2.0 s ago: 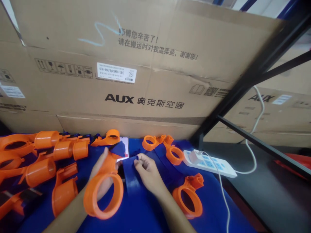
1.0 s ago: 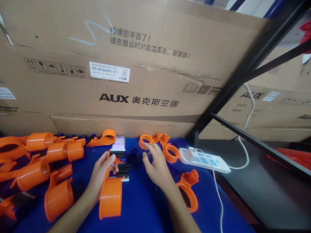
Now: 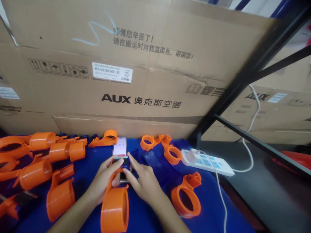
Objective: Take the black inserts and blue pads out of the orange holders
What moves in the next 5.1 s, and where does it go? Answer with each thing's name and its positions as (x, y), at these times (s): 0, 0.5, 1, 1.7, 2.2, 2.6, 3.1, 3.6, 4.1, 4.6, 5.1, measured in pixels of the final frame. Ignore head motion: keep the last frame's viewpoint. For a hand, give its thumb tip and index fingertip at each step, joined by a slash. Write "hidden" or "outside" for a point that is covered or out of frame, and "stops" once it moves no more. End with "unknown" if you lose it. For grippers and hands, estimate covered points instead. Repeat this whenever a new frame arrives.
orange tape holder: (115, 201) (105, 204) (110, 197) (115, 198) (89, 183) (91, 183) (109, 204) (100, 192) (78, 179) (82, 180) (84, 178)
small blue clip: (126, 164) (132, 160) (137, 155) (135, 156) stops
black insert: (119, 161) (117, 160) (116, 159) (118, 161) (116, 168) (111, 170) stops
silver metal blade: hidden hidden hidden hidden (96, 142) (95, 141) (123, 161) (138, 154) (104, 179) hidden hidden
left hand: (123, 158)/(124, 164) (122, 158)/(121, 169) (122, 158)/(123, 159) (125, 161)/(126, 159) (92, 141)/(103, 142) (91, 141)/(101, 144) (118, 155)/(123, 155) (106, 148)/(111, 149) (83, 138)/(88, 140) (86, 139)/(88, 141) (87, 139)/(92, 140)
right hand: (127, 170)/(126, 152) (127, 174)/(123, 154) (142, 156)/(138, 151) (127, 169)/(122, 160) (123, 170)/(121, 166) (117, 177)/(114, 174) (126, 164)/(125, 158) (139, 154)/(139, 155) (102, 185)/(100, 186) (103, 185)/(105, 190) (115, 174)/(111, 173)

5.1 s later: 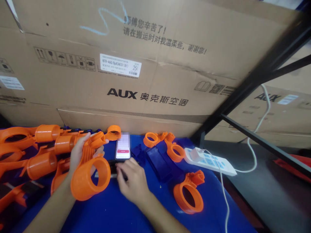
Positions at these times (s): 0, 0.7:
orange tape holder: (90, 172) (127, 159)
left hand: (93, 133)/(98, 135) (108, 141)/(112, 137)
right hand: (120, 168)/(115, 168) (131, 165)/(133, 147)

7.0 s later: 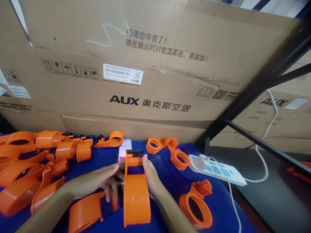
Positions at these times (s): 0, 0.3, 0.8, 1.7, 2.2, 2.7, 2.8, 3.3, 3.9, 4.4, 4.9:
orange tape holder: (136, 193) (143, 190) (110, 197) (120, 198) (108, 195) (115, 192) (115, 192) (118, 202) (122, 204) (112, 204) (119, 200)
orange tape holder: (90, 211) (98, 221) outside stops
large blue pad: (136, 170) (140, 169) (120, 174) (125, 177) (131, 175) (181, 157) (175, 162) (177, 173) stops
small blue clip: (138, 155) (142, 154) (125, 160) (119, 154) (116, 151) (123, 155) (123, 156) (130, 165) (131, 167) (127, 162) (128, 163)
black insert: (135, 152) (139, 151) (122, 155) (123, 158) (110, 147) (120, 152) (120, 153) (126, 159) (125, 163) hidden hidden
left hand: (119, 170)/(129, 171) (120, 170)/(131, 169) (117, 150)/(121, 148) (125, 160)/(126, 156) (114, 152)/(118, 155) (117, 151)/(116, 159) (117, 151)/(117, 158) (127, 160)/(127, 158) (129, 162)/(131, 158) (123, 155)/(127, 165) (128, 161)/(131, 167)
right hand: (146, 150)/(127, 156) (149, 150)/(132, 158) (128, 166)/(127, 171) (131, 167)/(123, 164) (136, 163)/(129, 160) (187, 157)/(184, 148) (185, 158)/(181, 150) (134, 171)/(135, 152) (134, 173)/(133, 154) (134, 174)/(129, 159) (135, 173)/(129, 160)

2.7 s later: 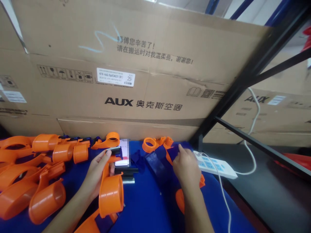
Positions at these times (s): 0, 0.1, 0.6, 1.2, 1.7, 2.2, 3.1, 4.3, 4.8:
orange tape holder: (111, 189) (111, 189) (114, 197) (118, 200) (108, 200) (115, 196) (123, 204) (112, 200) (109, 205)
large blue pad: (174, 153) (169, 159) (169, 168) stops
small blue clip: (118, 154) (118, 155) (125, 163) (126, 165) (122, 161) (124, 162) (127, 166) (138, 158) (137, 157)
black insert: (115, 151) (115, 152) (120, 157) (120, 161) hidden hidden hidden (117, 160) (125, 163)
left hand: (112, 150)/(112, 158) (113, 150)/(113, 158) (122, 158)/(122, 157) (125, 160)/(126, 157) (119, 154)/(123, 163) (123, 159)/(126, 164) (125, 161)/(127, 161) (118, 154)/(118, 159) (119, 156)/(123, 157)
right hand: (180, 153)/(178, 145) (179, 155)/(175, 147) (129, 169)/(130, 150) (129, 171)/(128, 152) (129, 171)/(124, 157) (131, 171)/(125, 159) (129, 172)/(127, 157) (143, 157)/(139, 153) (131, 166)/(128, 159)

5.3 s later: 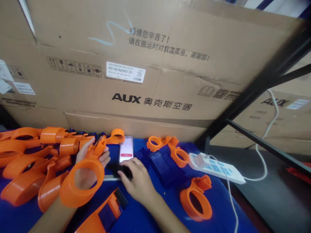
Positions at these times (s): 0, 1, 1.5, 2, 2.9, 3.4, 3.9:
orange tape holder: (84, 177) (89, 174) (103, 180) (126, 188) (102, 183) (87, 180) (91, 180)
black insert: (118, 169) (116, 170) (129, 174) stops
silver metal blade: hidden hidden hidden (125, 149) (152, 151) (141, 178) (136, 179)
left hand: (97, 140)/(101, 144) (97, 140)/(101, 140) (107, 139)/(112, 142) (122, 150)/(128, 152) unknown
right hand: (121, 171)/(120, 166) (115, 173)/(114, 170) (143, 154)/(139, 155) (132, 169)/(130, 152) (153, 154)/(153, 157) (149, 179)/(150, 181) (147, 180)/(150, 182)

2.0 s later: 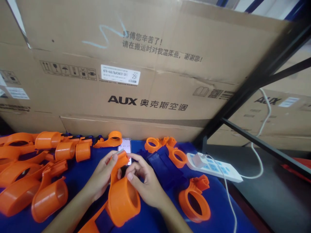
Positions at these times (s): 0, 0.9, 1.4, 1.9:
orange tape holder: (123, 193) (98, 188) (83, 186) (87, 185)
silver metal blade: (121, 152) (149, 153) (139, 181) (134, 182)
right hand: (128, 173)/(127, 156) (150, 156)/(150, 160) (147, 182)/(148, 183) (145, 183)/(147, 185)

